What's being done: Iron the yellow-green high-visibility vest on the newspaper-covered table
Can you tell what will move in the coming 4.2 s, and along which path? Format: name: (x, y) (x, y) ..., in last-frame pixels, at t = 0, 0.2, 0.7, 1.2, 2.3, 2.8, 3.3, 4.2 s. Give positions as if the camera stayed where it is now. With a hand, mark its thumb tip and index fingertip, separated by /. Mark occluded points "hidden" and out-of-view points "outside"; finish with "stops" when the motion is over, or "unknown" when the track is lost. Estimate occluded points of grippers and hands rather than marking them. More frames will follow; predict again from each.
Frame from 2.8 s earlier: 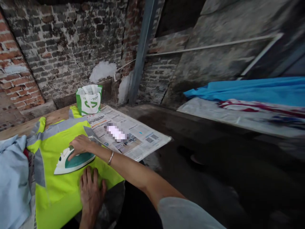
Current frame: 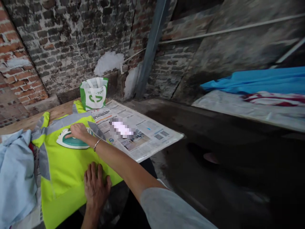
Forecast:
white and teal clothes iron: (75, 139) (76, 148) (74, 143) (74, 145) (74, 144) (74, 144) (74, 142) (76, 142)
left hand: (103, 175)/(99, 165) (102, 175)/(99, 164) (102, 174)/(99, 164) (103, 174)/(99, 165) (101, 172)/(100, 165) (96, 147)/(96, 153) (71, 149)/(72, 149) (55, 149)/(54, 146)
right hand: (64, 137)/(72, 131) (66, 146)/(75, 138) (65, 141)/(73, 135) (65, 142)/(74, 136) (65, 142)/(74, 134) (65, 142)/(74, 135) (66, 138)/(73, 134) (66, 139)/(75, 135)

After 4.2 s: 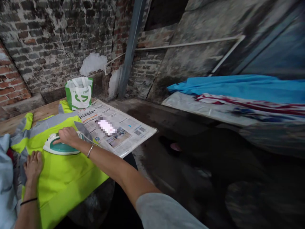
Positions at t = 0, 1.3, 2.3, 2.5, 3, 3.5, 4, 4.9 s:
white and teal clothes iron: (62, 145) (61, 138) (62, 140) (64, 153) (61, 142) (66, 152) (62, 141) (64, 144)
right hand: (52, 142)/(61, 137) (50, 135)/(59, 130) (52, 138)/(61, 132) (55, 152)/(63, 141) (52, 138)/(60, 135) (54, 148)/(64, 141) (53, 138)/(61, 134) (53, 139)/(62, 136)

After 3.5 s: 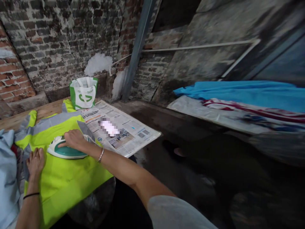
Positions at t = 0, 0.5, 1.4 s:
white and teal clothes iron: (68, 149) (65, 139) (66, 142)
right hand: (57, 145)/(67, 138) (56, 135)/(64, 131) (56, 137)/(65, 134)

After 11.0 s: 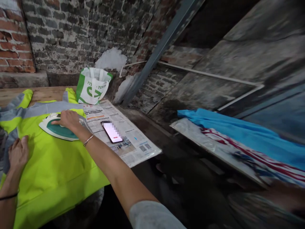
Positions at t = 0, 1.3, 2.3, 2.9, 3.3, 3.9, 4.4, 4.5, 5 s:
white and teal clothes iron: (62, 128) (56, 127) (59, 132) (60, 144) (63, 147) (61, 134) (64, 149) (65, 144) (61, 135)
right hand: (51, 123)/(62, 118) (46, 120)/(57, 118) (46, 125)/(59, 122) (49, 139)/(62, 132) (51, 141)/(65, 135) (49, 129)/(62, 124) (52, 144)/(67, 137) (53, 138)/(66, 133) (48, 130)/(60, 126)

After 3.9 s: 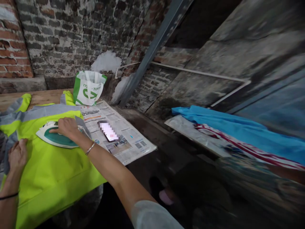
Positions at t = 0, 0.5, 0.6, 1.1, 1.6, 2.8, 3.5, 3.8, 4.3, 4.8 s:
white and teal clothes iron: (60, 135) (62, 149) (63, 144) (59, 136) (59, 148) (57, 141) (57, 135) (61, 141) (57, 129) (61, 144)
right hand: (48, 130)/(60, 126) (51, 145)/(65, 138) (51, 139)/(64, 134) (46, 131)/(58, 127) (47, 143)/(61, 137) (45, 134)/(57, 131) (46, 129)/(57, 126) (49, 135)/(60, 131) (48, 122)/(56, 121) (49, 137)/(62, 134)

